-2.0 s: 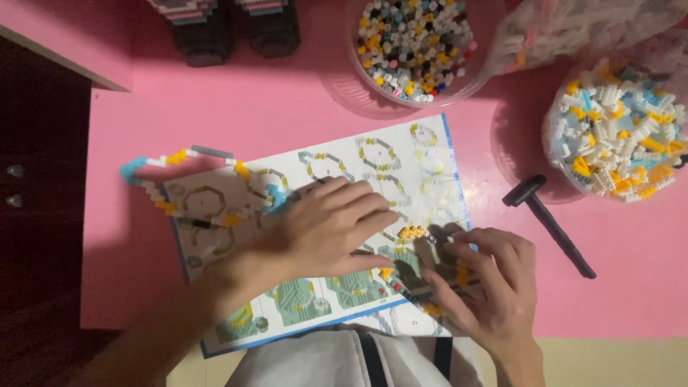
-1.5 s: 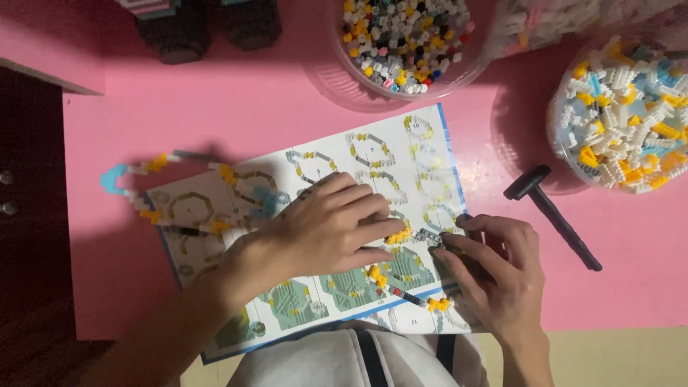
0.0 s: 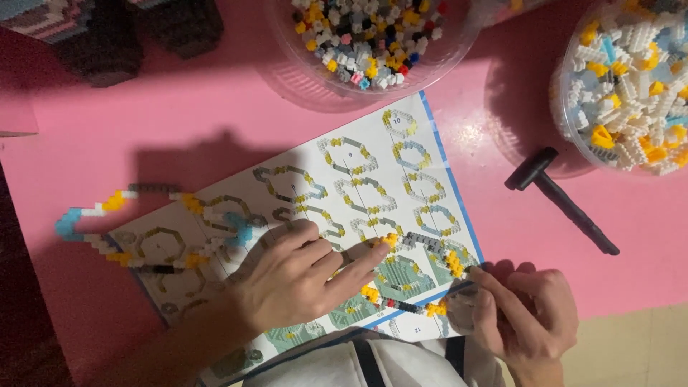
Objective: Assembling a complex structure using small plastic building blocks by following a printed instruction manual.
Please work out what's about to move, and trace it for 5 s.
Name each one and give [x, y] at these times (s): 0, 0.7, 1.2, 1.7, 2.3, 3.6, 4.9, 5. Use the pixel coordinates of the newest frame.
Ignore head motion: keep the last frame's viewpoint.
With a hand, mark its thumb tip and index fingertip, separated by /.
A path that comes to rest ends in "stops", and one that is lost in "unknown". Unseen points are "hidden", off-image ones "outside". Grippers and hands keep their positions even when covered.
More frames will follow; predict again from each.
open ring of yellow, white, gray and red blocks: [417, 273] [409, 282] [407, 283] [406, 281] [406, 280] [395, 280] stops
left hand: [372, 274]/[386, 248] [367, 264]/[373, 255] [350, 251]/[373, 256] [349, 250]/[372, 255] [355, 254]/[370, 255] [357, 260]/[353, 258] [361, 271]/[347, 255] [361, 271]/[347, 256]
right hand: [489, 291]/[485, 273] [479, 302]/[473, 286] [468, 308]/[463, 291] [473, 311]/[466, 289] [520, 295]/[505, 294] [510, 301]/[500, 305] stops

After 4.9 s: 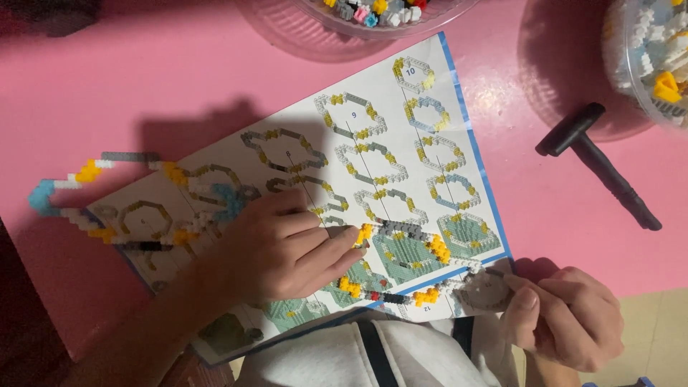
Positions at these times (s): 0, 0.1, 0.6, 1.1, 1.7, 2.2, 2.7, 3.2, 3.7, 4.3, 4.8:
small white building block: hidden hidden hidden hidden hidden hidden hidden hidden [492, 256] [370, 287] [338, 215]
left hand: [366, 251]/[351, 233] [366, 251]/[350, 234] [365, 253]/[349, 235] [368, 255]/[354, 233] [367, 243]/[361, 227] [372, 261]/[356, 226] [369, 247]/[365, 224] [361, 255]/[350, 229] [344, 268]/[349, 256] [354, 297]/[379, 267] [332, 219]/[345, 214]
right hand: [533, 286]/[521, 282] [534, 284]/[523, 283] [495, 299]/[491, 280] [440, 294]/[462, 251] [483, 264]/[493, 252] [497, 250]/[500, 246] [616, 231]/[601, 237] [686, 61]/outside [524, 259]/[505, 205] [364, 313]/[373, 295] [367, 256]/[390, 207]

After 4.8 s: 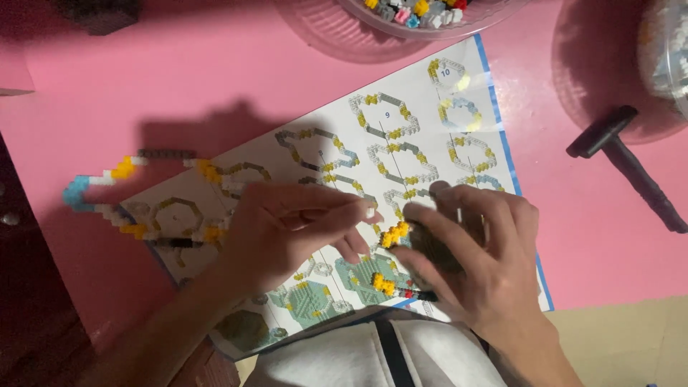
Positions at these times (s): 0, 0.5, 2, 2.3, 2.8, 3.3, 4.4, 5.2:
open ring of yellow, white, gray and red blocks: [421, 262] [442, 283] [441, 293] [441, 292] [439, 290] [441, 282] [449, 263] [450, 262]
small white building block: [370, 213] hidden [403, 278] [402, 276] [402, 269] [403, 261] [391, 233] [395, 238]
left hand: [364, 216]/[376, 212] [372, 216]/[386, 211] [401, 271]/[399, 295] [400, 269]/[398, 295] [397, 272]/[400, 289] [394, 256]/[392, 284] [403, 263]/[412, 231] [397, 241]/[392, 195]
right hand: [394, 254]/[417, 206] [448, 270]/[456, 244] [415, 282]/[417, 288] [414, 278]/[420, 285] [409, 275]/[416, 281] [432, 283]/[432, 247] [444, 254]/[444, 216] [561, 283]/[557, 274]

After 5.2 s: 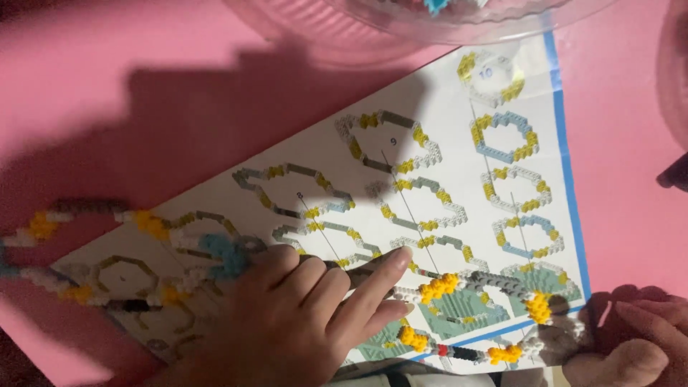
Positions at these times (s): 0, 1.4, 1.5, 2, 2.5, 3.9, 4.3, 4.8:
open ring of yellow, white, gray and red blocks: [478, 317] [478, 317] [478, 317] [478, 317] [478, 317] [478, 317] [474, 313] [462, 318]
small white building block: hidden hidden hidden hidden hidden outside [411, 377] [398, 305]
left hand: [410, 302]/[402, 248] [426, 343]/[408, 274] [426, 356]/[402, 280] outside outside outside outside [387, 306]/[385, 313]
right hand: [613, 320]/[607, 306] outside outside [469, 379]/[472, 356] outside outside [412, 368]/[459, 359] [406, 315]/[415, 301]

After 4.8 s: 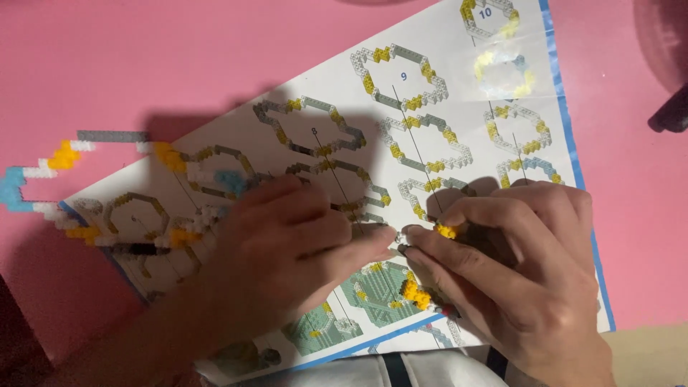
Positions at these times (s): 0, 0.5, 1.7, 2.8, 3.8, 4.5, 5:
right hand: [406, 248]/[416, 230] [409, 250]/[414, 234] [407, 253]/[415, 243] [404, 251]/[409, 237] [400, 253]/[411, 248] [402, 253]/[399, 236] [399, 248]/[406, 235]

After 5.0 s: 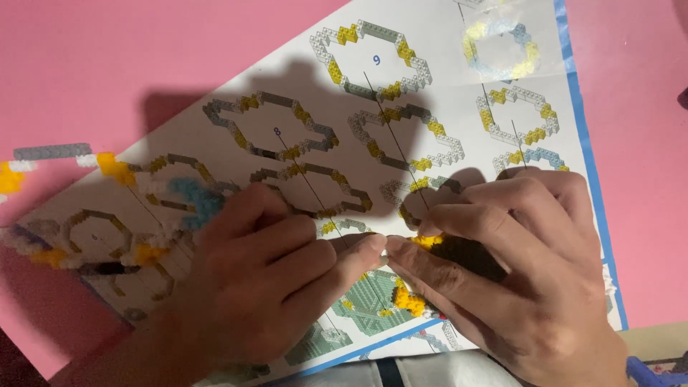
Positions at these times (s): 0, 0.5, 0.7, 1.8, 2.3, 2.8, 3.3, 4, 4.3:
open ring of yellow, white, gray and red blocks: [451, 277] [455, 278] [456, 277] [454, 278] [451, 275] [448, 276] [450, 277] outside outside
small white building block: [383, 251] [385, 251] [386, 251] [383, 249] [382, 244] [380, 247] [379, 248] [462, 328] [460, 296]
left hand: [379, 255]/[373, 241] [375, 254]/[375, 239] [379, 253]/[374, 234] [378, 254]/[375, 231] [363, 247]/[370, 236] [366, 246]/[367, 239] [362, 252]/[369, 239] outside/[387, 320] outside/[449, 378]
right hand: [384, 256]/[390, 241] [384, 254]/[393, 243] [388, 254]/[396, 246] [390, 257]/[391, 245] [388, 255]/[396, 245] [387, 255]/[387, 243] [386, 253]/[395, 249] [447, 335]/[465, 317] [461, 312]/[524, 290]

